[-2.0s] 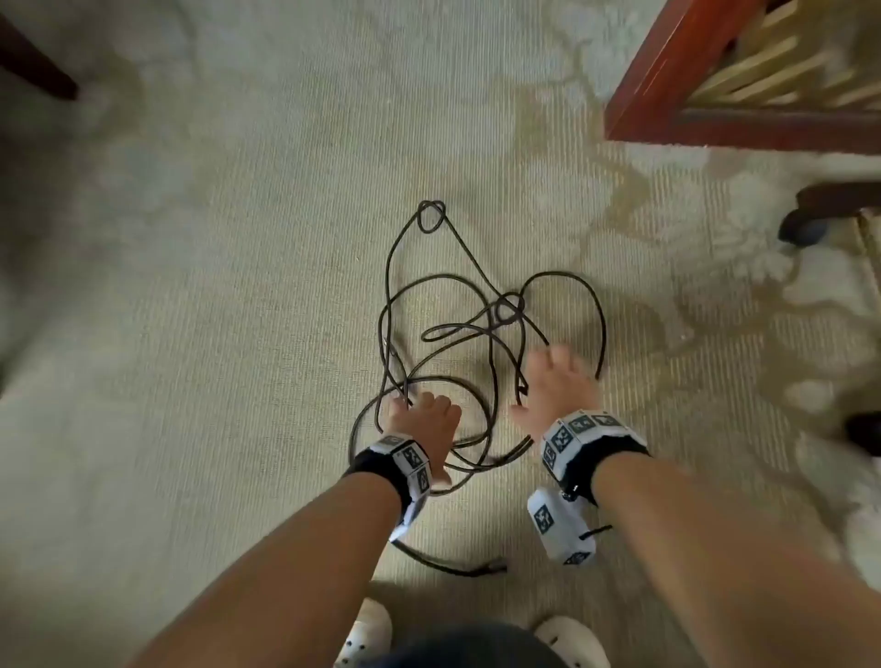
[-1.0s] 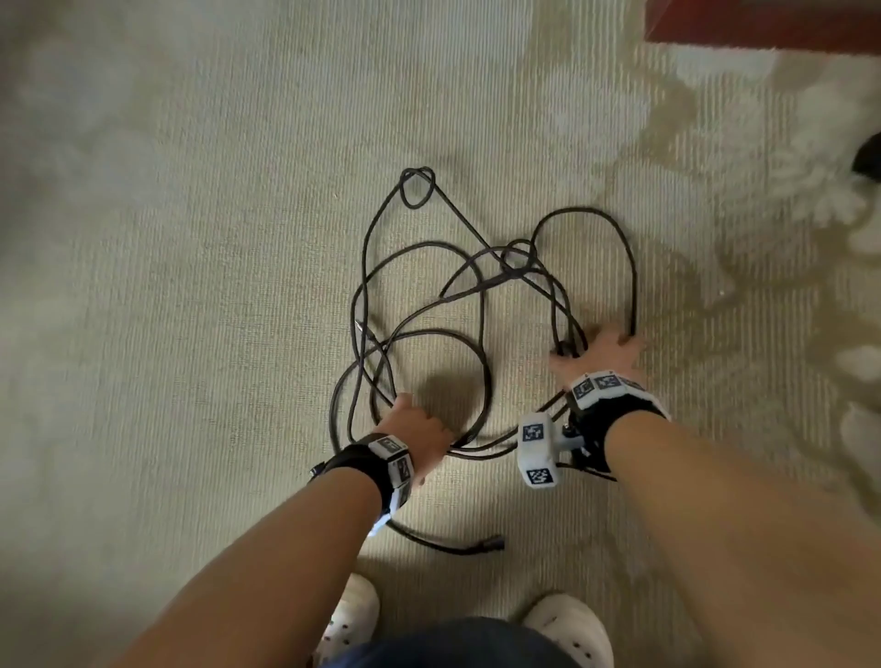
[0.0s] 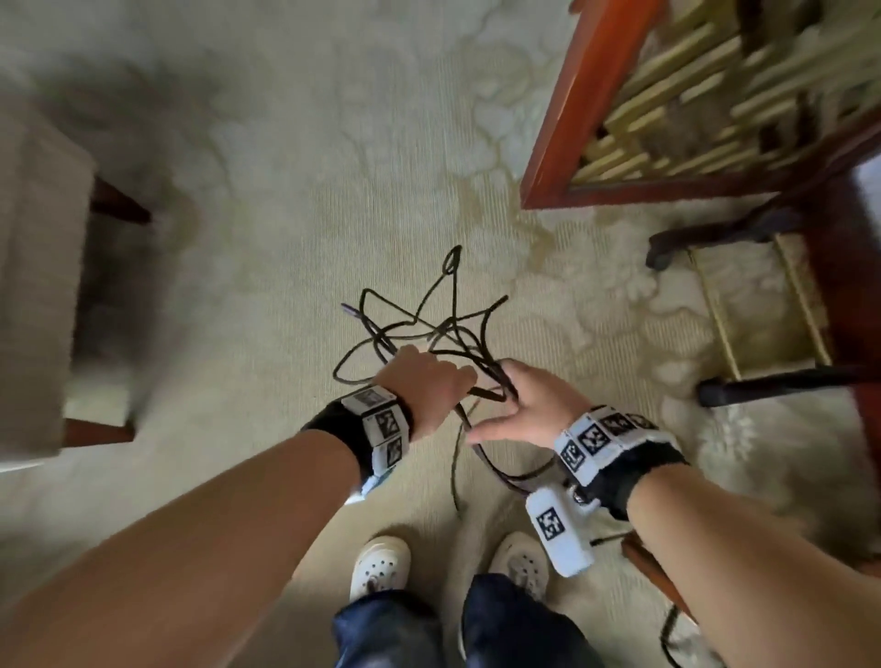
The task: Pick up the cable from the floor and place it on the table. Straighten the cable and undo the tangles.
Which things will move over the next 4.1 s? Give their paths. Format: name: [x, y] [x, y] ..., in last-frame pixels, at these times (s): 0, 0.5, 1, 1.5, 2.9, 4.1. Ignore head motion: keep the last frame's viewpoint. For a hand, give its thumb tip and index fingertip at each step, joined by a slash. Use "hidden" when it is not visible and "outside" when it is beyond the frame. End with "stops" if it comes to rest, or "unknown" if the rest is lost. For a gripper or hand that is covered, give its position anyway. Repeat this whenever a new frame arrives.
long black cable: [447, 344] outside hidden hidden hidden hidden
left hand: [449, 389]/[457, 383] outside unknown
right hand: [460, 433]/[483, 390] outside unknown

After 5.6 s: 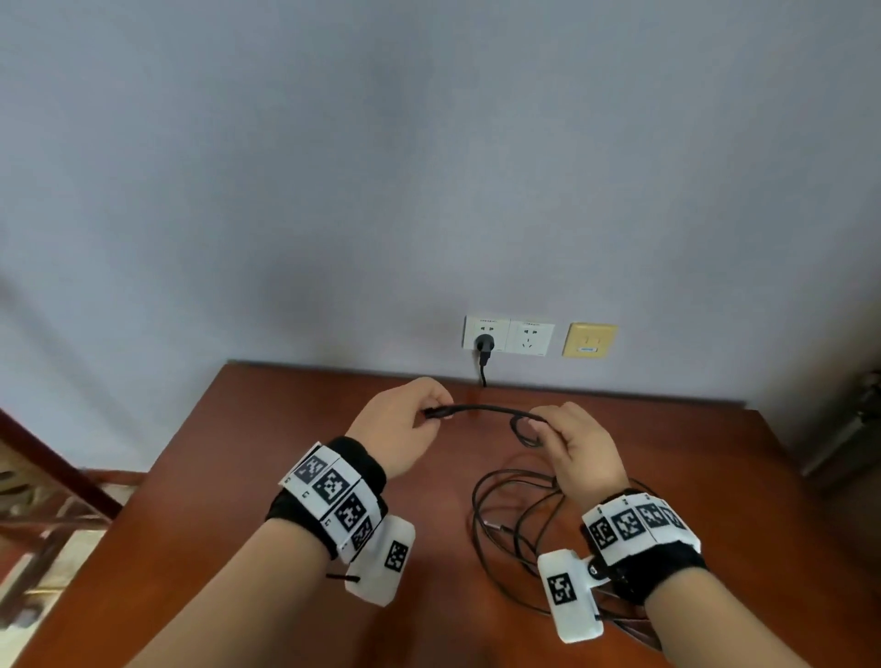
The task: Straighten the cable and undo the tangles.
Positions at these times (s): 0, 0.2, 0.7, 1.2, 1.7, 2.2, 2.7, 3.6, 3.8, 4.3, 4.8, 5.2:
long black cable: [520, 503] [518, 505] [512, 529] [534, 549] [519, 551] [519, 558] [544, 589] [544, 583] [547, 582] [549, 579] [540, 568] [527, 564]
left hand: [436, 420]/[452, 411] [422, 422]/[442, 401] [507, 428]/[490, 429] [445, 406]/[420, 418] [507, 408]/[502, 419] [490, 406]/[441, 421] [450, 396]/[448, 394] [504, 429]/[463, 454] [488, 432]/[455, 453] [447, 413]/[436, 427] [421, 391]/[418, 411] [516, 427]/[508, 439]
right hand: [534, 421]/[523, 420] [535, 424]/[523, 423] [499, 432]/[482, 423] [537, 427]/[525, 418] [506, 418]/[504, 433] [511, 412]/[515, 426] [548, 404]/[539, 407] [543, 440]/[533, 443] [553, 439]/[538, 442] [562, 430]/[551, 428] [557, 423]/[541, 414] [516, 431]/[526, 426]

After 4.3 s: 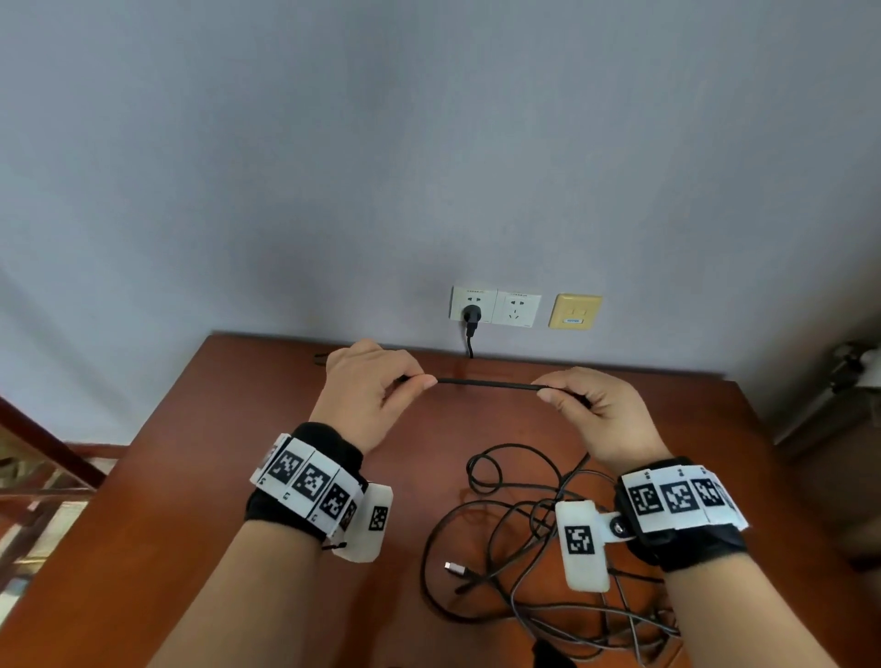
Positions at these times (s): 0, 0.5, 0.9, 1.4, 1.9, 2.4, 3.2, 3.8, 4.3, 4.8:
long black cable: [526, 530] [518, 520] [505, 516] [497, 531] [524, 512] [522, 471] [536, 474] [496, 504] [497, 523] [492, 536]
left hand: [430, 373]/[419, 389] [404, 352]/[401, 374] [498, 387]/[490, 400] [486, 409]/[444, 429] [437, 378]/[404, 397] [477, 361]/[478, 371] [462, 376]/[420, 399] [497, 367]/[494, 373] [481, 374]/[446, 401] [430, 369]/[437, 379]
right hand: [543, 392]/[532, 389] [538, 385]/[523, 375] [498, 392]/[507, 387] [484, 415]/[525, 443] [523, 389]/[540, 411] [495, 369]/[480, 362] [531, 389]/[540, 410] [490, 379]/[483, 378] [512, 385]/[516, 403] [520, 386]/[507, 389]

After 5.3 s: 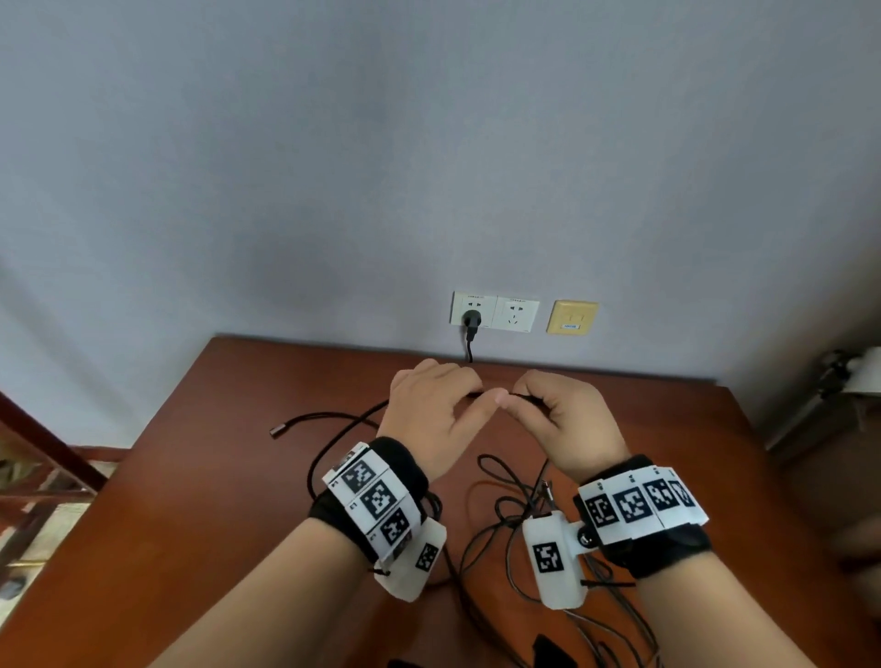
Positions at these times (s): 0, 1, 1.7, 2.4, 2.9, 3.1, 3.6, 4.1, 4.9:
long black cable: [493, 530] [492, 524] [493, 520] [497, 518] [498, 508] [494, 508] [488, 505] [495, 500] [491, 493]
left hand: [497, 387]/[475, 411] [475, 358]/[486, 342] [487, 398]/[475, 404] [476, 376]/[494, 359] [512, 370]/[494, 390] [511, 349]/[486, 374] [527, 284]/[489, 320] [472, 256]/[463, 297] [445, 302]/[443, 323]
right hand: [501, 395]/[516, 413] [496, 382]/[494, 395] [502, 394]/[505, 412] [508, 375]/[503, 392] [535, 402]/[526, 411] [522, 423]/[525, 427] [496, 448]/[483, 451] [556, 400]/[550, 376] [504, 355]/[514, 333]

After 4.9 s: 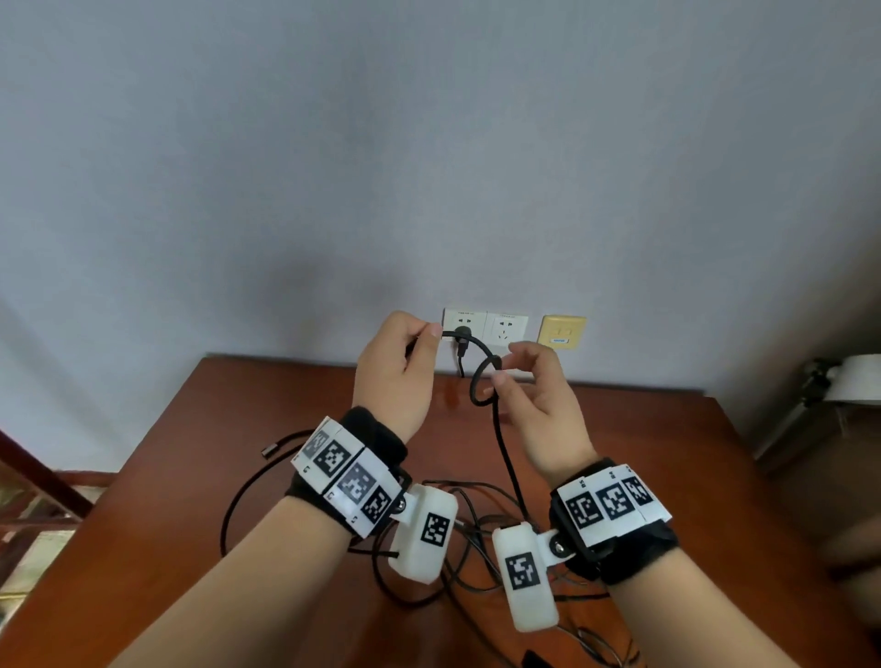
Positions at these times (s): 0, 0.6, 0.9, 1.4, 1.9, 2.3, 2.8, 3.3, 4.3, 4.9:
long black cable: [482, 510] [469, 520] [471, 513] [470, 518] [475, 520] [474, 518] [472, 515] [475, 511] [469, 515] [464, 510]
left hand: [434, 322]/[432, 342] [446, 343]/[441, 364] [438, 335]/[432, 360] [499, 392]/[467, 385] [469, 372]/[476, 349] [448, 379]/[477, 385] [466, 392]/[481, 401] [441, 401]/[442, 410] [435, 392]/[445, 377] [437, 391]/[458, 389]
right hand: [492, 372]/[502, 351] [488, 382]/[501, 342] [490, 384]/[481, 377] [485, 381]/[478, 390] [478, 396]/[484, 398] [520, 361]/[520, 389] [483, 391]/[465, 373] [535, 383]/[529, 379] [531, 356]/[530, 343] [475, 389]/[462, 358]

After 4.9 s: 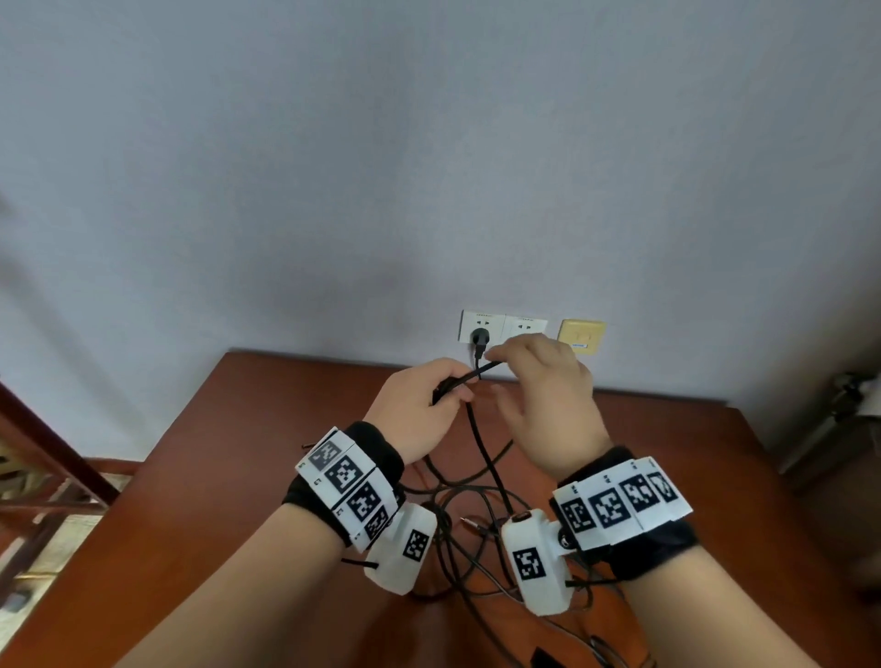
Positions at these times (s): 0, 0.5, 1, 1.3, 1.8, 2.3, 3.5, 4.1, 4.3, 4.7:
long black cable: [482, 510] [481, 503] [486, 499] [490, 508] [495, 515] [493, 519] [493, 536] [490, 544] stops
left hand: [457, 390]/[478, 389] [460, 378]/[473, 371] [449, 368]/[458, 381] [470, 358]/[495, 362] [449, 360]/[481, 357] [407, 399]/[432, 373] [405, 366]/[427, 344] [452, 330]/[481, 341] [461, 324]/[487, 339] [490, 335]/[511, 340]
right hand: [495, 390]/[484, 358] [510, 362]/[527, 369] [549, 369]/[573, 326] [487, 398]/[464, 359] [538, 362]/[537, 357] [609, 319]/[620, 325] [590, 352]/[592, 369] [578, 350]/[576, 340] [531, 358]/[526, 340] [507, 343]/[515, 330]

